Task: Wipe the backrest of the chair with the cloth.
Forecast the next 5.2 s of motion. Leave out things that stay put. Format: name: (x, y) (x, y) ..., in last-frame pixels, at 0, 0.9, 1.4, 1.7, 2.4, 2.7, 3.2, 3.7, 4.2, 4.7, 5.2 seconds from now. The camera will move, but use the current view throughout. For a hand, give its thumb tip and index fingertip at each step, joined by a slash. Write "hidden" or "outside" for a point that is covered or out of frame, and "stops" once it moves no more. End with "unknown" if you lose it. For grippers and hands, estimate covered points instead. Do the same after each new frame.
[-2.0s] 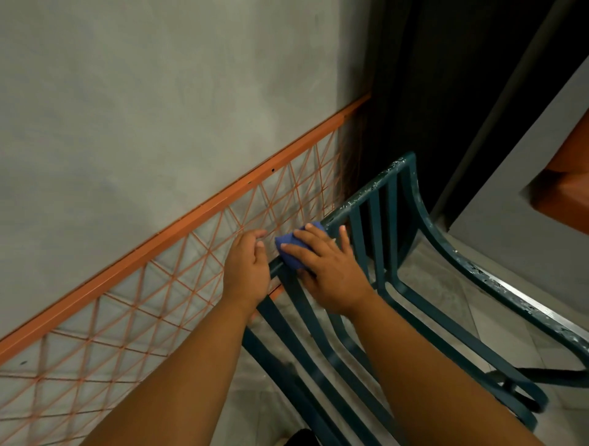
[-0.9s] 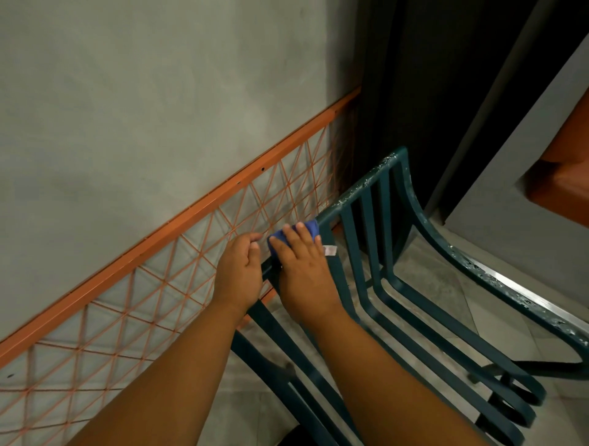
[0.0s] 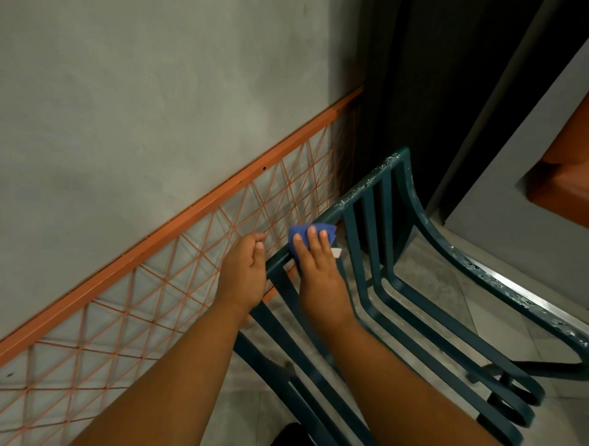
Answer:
blue cleaning cloth: (311, 238) (320, 230) (339, 208) (348, 199) (355, 190) (345, 195) (348, 193) (337, 201) (329, 209) (324, 213) (367, 217)
left hand: (258, 240)/(266, 233) (300, 204)/(304, 195) (305, 212)/(305, 204) (304, 217)/(306, 205) (305, 212)/(305, 208) (305, 211)/(305, 209) (306, 213)/(307, 210) (303, 211)/(304, 206) (298, 206)/(303, 201) (301, 203)/(302, 201) (334, 200)/(326, 192)
right hand: (308, 275)/(302, 229) (297, 257)/(299, 226) (316, 234)/(323, 204) (328, 225)/(332, 197) (338, 203)/(342, 183) (335, 203)/(332, 186) (332, 207)/(334, 182) (313, 216)/(316, 204) (319, 232)/(315, 211) (311, 237)/(305, 213) (388, 205)/(380, 200)

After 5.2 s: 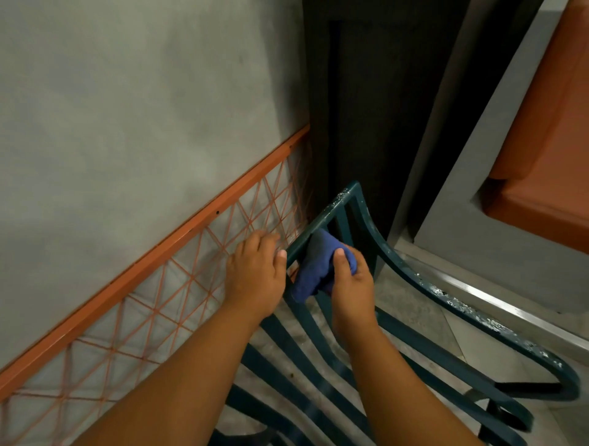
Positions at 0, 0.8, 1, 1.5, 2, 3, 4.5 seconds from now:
blue cleaning cloth: (319, 264) (307, 226) (311, 219) (318, 216) (322, 208) (344, 198) (345, 215)
left hand: (282, 248)/(276, 238) (280, 240)/(277, 226) (279, 240)/(276, 226) (281, 242)/(277, 229) (283, 243)/(278, 226) (281, 243)/(278, 228) (285, 243)/(285, 226)
right hand: (338, 249)/(331, 243) (300, 249)/(292, 230) (293, 240)/(290, 224) (307, 238)/(300, 222) (319, 228)/(310, 214) (307, 203)/(316, 206) (350, 212)/(346, 200)

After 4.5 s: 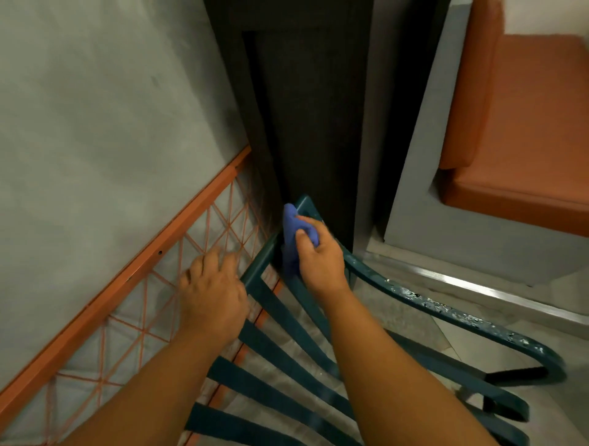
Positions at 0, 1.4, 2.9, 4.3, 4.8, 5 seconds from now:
blue cleaning cloth: (295, 235) (325, 227) (308, 250) (358, 259) (362, 243) (328, 231)
left hand: (233, 279)/(233, 258) (283, 231)/(287, 209) stops
right hand: (300, 231)/(294, 218) (315, 237)/(326, 218) (302, 258)/(309, 238) (336, 256)/(348, 234) (363, 239)/(371, 232) (309, 236)/(324, 212)

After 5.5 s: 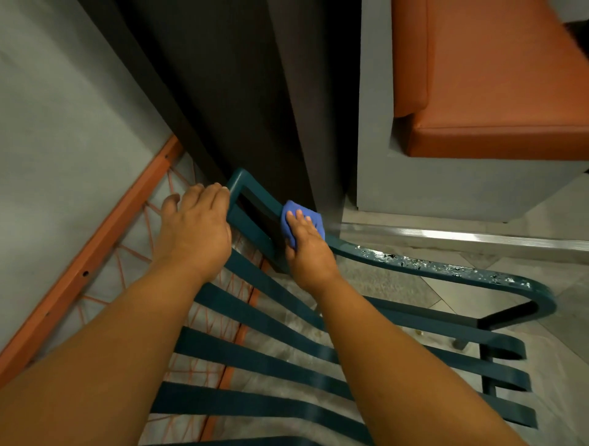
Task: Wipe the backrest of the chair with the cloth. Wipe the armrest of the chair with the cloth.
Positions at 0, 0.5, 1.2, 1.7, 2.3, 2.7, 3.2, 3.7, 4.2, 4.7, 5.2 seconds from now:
blue cleaning cloth: (302, 222) (317, 233) (362, 249) (394, 256) (381, 256) (389, 255) (382, 239) (395, 257) (390, 255) (401, 269) (420, 296)
left hand: (219, 219)/(221, 188) (277, 242)/(291, 205) (278, 244)/(291, 206) (268, 249)/(289, 208) (265, 257)/(288, 210) (271, 256)/(289, 210) (307, 266)/(322, 225) (329, 278)/(347, 236) (331, 282)/(350, 237) stops
right hand: (288, 242)/(291, 211) (318, 255)/(314, 215) (359, 275)/(352, 239) (386, 277)/(381, 240) (367, 275)/(361, 237) (378, 277)/(375, 235) (376, 246)/(376, 228) (371, 263)/(380, 234) (392, 278)/(382, 237) (403, 286)/(392, 255) (422, 287)/(432, 272)

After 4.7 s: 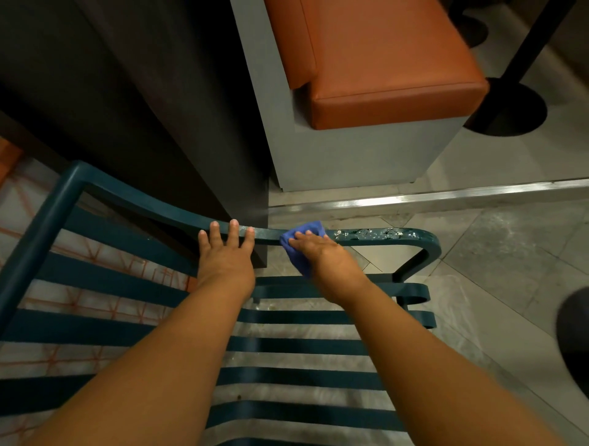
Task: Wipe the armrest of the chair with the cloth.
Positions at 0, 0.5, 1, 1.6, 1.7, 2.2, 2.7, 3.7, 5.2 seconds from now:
blue cleaning cloth: (302, 245) (318, 269) (320, 270) (304, 258) (298, 255) (353, 298) (324, 211) (347, 239) (361, 234)
left hand: (234, 275)/(250, 221) (233, 277)/(251, 221) (239, 272)/(253, 222) (284, 226)/(289, 216) (297, 229)/(301, 218) (340, 267)/(346, 269) (272, 261)/(289, 227) (289, 265)/(302, 222) (288, 269)/(303, 224)
right hand: (306, 262)/(292, 232) (317, 260)/(327, 242) (322, 255)/(324, 245) (332, 272)/(335, 255) (337, 266)/(339, 254) (370, 260)/(330, 263) (320, 233)/(318, 204) (333, 242)/(332, 215) (364, 247)/(346, 218)

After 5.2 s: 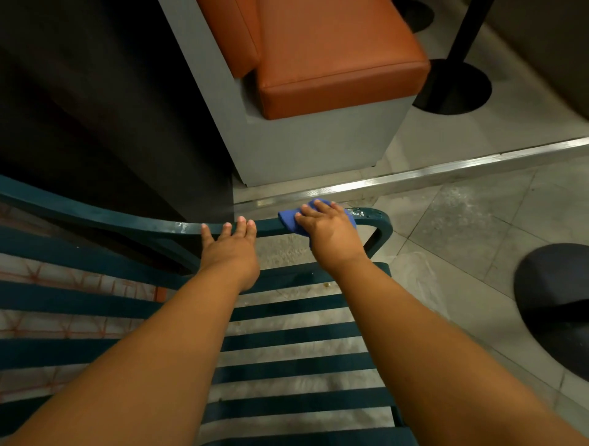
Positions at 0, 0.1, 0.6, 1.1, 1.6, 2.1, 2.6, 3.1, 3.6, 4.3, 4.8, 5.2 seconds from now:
blue cleaning cloth: (311, 219) (304, 218) (332, 217) (352, 212) (357, 216) (345, 218) (358, 213) (364, 222) (382, 215) (376, 230) (380, 247) (381, 229)
left hand: (240, 262)/(251, 214) (237, 262)/(251, 215) (251, 260)/(253, 213) (274, 257)/(304, 205) (275, 258)/(306, 207) (277, 257)/(308, 209) (333, 225)/(338, 188) (357, 210)/(356, 185) (368, 198)/(372, 174) (377, 197)/(376, 170) stops
right hand: (315, 232)/(294, 204) (316, 230)/(292, 207) (339, 233)/(324, 207) (349, 210)/(344, 196) (352, 227)/(340, 198) (353, 230)/(340, 199) (362, 214)/(358, 192) (373, 206)/(368, 194) (392, 214)/(383, 202) (396, 213)/(376, 213) (383, 219)/(371, 230) (402, 220)/(385, 211)

